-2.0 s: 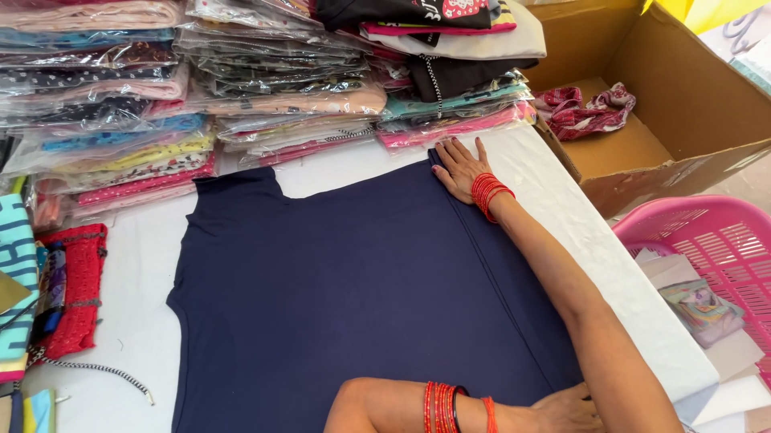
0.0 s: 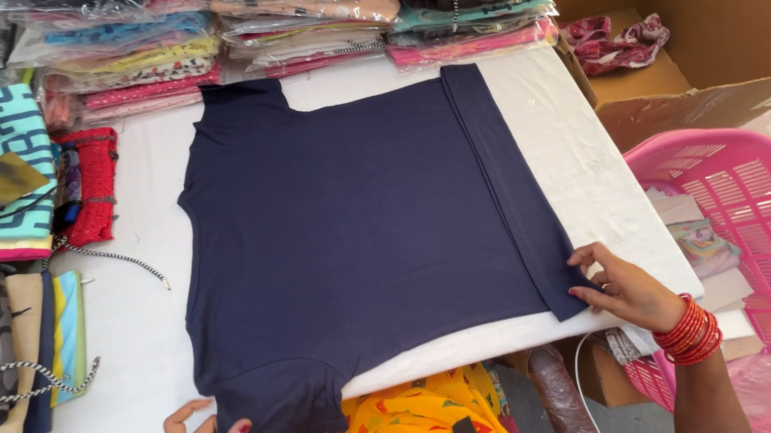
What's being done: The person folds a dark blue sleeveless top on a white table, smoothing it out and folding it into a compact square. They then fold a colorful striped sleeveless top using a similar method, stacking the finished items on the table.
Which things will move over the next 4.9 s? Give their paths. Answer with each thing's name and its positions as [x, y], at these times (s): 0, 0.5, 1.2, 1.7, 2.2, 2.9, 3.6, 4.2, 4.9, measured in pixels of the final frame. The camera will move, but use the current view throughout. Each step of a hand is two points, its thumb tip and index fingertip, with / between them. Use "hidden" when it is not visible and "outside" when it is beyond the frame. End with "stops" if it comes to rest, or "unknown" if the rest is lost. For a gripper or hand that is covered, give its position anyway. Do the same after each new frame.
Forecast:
navy blue printed T-shirt: [361, 235] [356, 234] [362, 221] [361, 209] [368, 203] [365, 204] [363, 204] [365, 206] [371, 207]
right hand: [572, 295]/[569, 264] [591, 319]/[559, 283] [559, 210]/[549, 206] [556, 199]/[545, 169] [553, 201]/[542, 159] [549, 212]/[559, 162] [537, 184]/[552, 138] [558, 217]/[564, 185] [519, 200]/[521, 162]

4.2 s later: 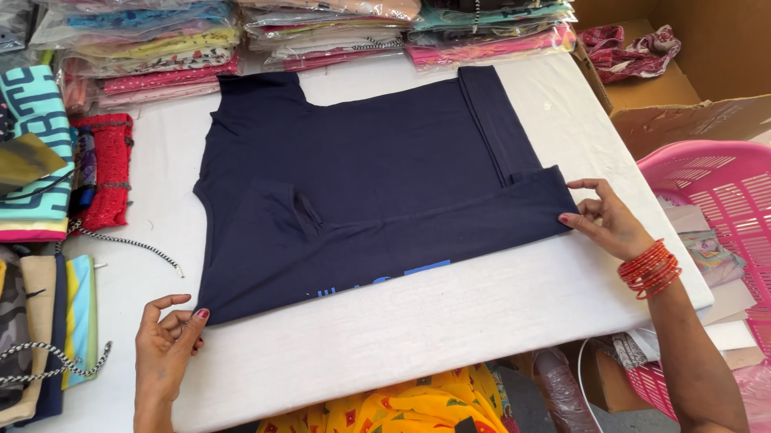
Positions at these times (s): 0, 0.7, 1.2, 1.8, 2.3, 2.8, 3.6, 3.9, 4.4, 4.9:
left hand: [207, 312]/[190, 298] [313, 252]/[310, 229] [347, 231]/[341, 224] [404, 298]/[412, 255] [294, 313]/[275, 266] [323, 279]/[316, 245] [258, 248]/[281, 257] [205, 239]/[249, 237] [229, 240]/[219, 238] [238, 252]/[222, 242]
right hand: [564, 220]/[571, 189] [526, 202]/[529, 164] [509, 208]/[519, 191] [480, 246]/[467, 208] [536, 211]/[549, 169] [315, 211]/[315, 189] [278, 233]/[266, 203] [322, 286]/[284, 265] [296, 244]/[282, 217] [331, 279]/[320, 272]

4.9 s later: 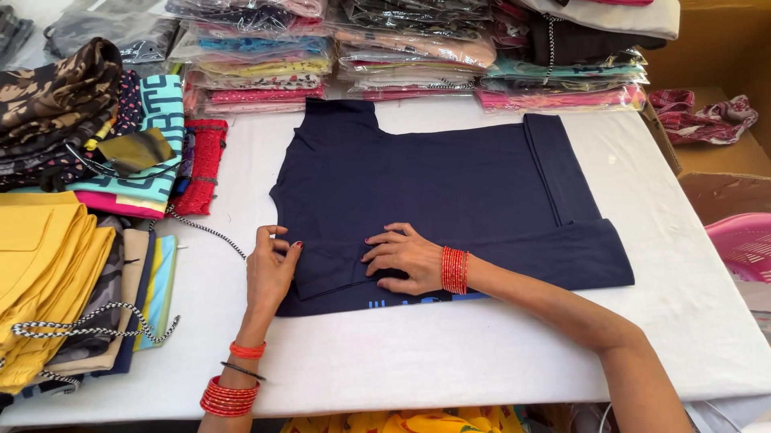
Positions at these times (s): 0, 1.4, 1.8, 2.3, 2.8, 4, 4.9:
navy blue printed T-shirt: [440, 221] [431, 220] [433, 236] stops
left hand: [300, 247]/[288, 237] [339, 215]/[331, 203] [318, 141]/[297, 126] [332, 130]/[313, 128] [308, 118]/[304, 107] [305, 204]/[301, 193] [281, 228]/[304, 215]
right hand: [381, 284]/[372, 276] [558, 183]/[553, 158] [552, 136]/[555, 109] [544, 148]/[552, 125] [556, 145]/[562, 132] [563, 188]/[551, 176] [571, 196]/[562, 187]

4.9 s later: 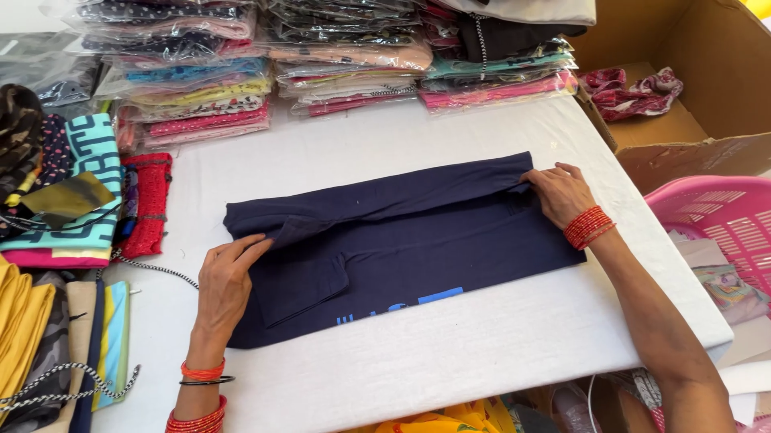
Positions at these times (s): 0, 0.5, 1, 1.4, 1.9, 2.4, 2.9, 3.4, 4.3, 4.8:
navy blue printed T-shirt: [400, 245] [401, 245] [401, 244] [400, 243] [399, 249] [394, 248] [399, 253] [400, 256] [398, 261] [394, 246]
left hand: [244, 259]/[267, 242] [277, 288]/[284, 284] [240, 210]/[227, 201] [232, 210]/[228, 199] [240, 209]/[236, 190] [343, 219]/[343, 195] [299, 207]/[297, 196] [300, 209]/[295, 202] [292, 219]/[297, 194] [266, 237]/[258, 218]
right hand: [534, 186]/[524, 178] [538, 190]/[525, 183] [538, 194]/[525, 186] [537, 197]/[526, 194] [556, 205]/[526, 194] [436, 208]/[429, 177] [513, 169]/[530, 157] [512, 162]/[527, 152] [500, 167]/[502, 142] [436, 200]/[420, 178]

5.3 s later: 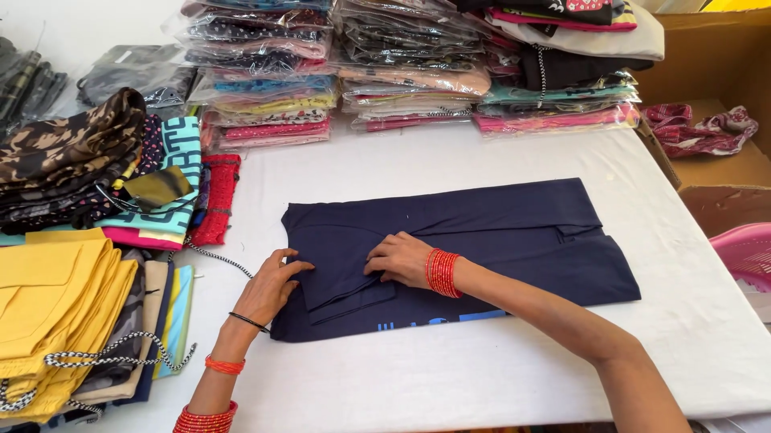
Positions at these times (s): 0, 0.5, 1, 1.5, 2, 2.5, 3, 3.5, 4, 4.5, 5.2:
navy blue printed T-shirt: [448, 255] [448, 260] [442, 261] [430, 260] [438, 261] [435, 254] [446, 251] [369, 266] [362, 264] [357, 268] [363, 258]
left hand: [292, 286]/[308, 266] [302, 233]/[301, 230] [358, 258]/[345, 225] [355, 250]/[341, 225] [397, 226]/[386, 199] [420, 216]/[419, 198] [420, 220]/[424, 203] [263, 274]/[275, 236] [172, 321]/[204, 279] [243, 290]/[248, 256] [291, 201]/[291, 202]
right hand: [380, 279]/[365, 271] [380, 226]/[385, 219] [363, 269]/[358, 233] [512, 205]/[529, 184] [566, 217]/[598, 229] [570, 214]/[596, 221] [583, 175]/[574, 171] [358, 198]/[364, 186] [311, 237]/[323, 224] [359, 207]/[364, 190] [414, 189]/[423, 191]

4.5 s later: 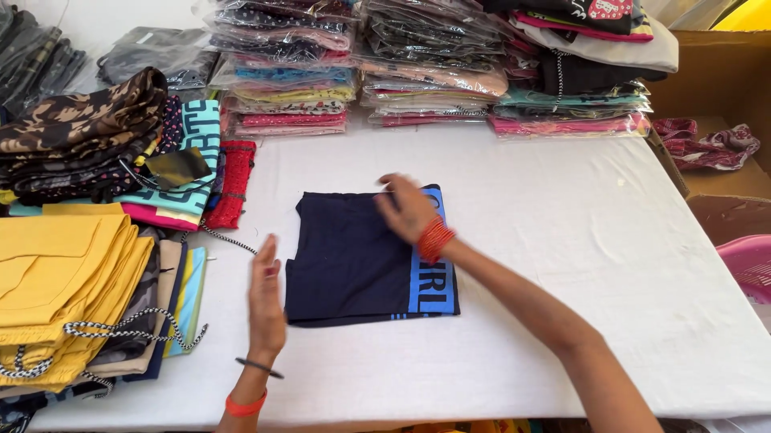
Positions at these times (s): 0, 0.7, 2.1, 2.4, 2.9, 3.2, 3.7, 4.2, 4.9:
navy blue printed T-shirt: [371, 257] [373, 250] [370, 256] [366, 252] [432, 295] [451, 270] [456, 275] [454, 273] [450, 272]
left hand: [266, 269]/[268, 238] [305, 189]/[305, 190] [306, 324]/[322, 291] [291, 307]/[303, 287] [312, 234]/[302, 215] [368, 195]/[367, 188] [420, 209]/[417, 186] [417, 233]/[409, 206] [441, 306]/[433, 266]
right hand: [377, 198]/[383, 181] [428, 185]/[436, 187] [457, 300]/[433, 287] [446, 289]/[429, 280] [559, 231]/[542, 233] [527, 199]/[516, 201] [483, 218]/[488, 184] [482, 232]/[494, 195] [499, 301]/[496, 259]

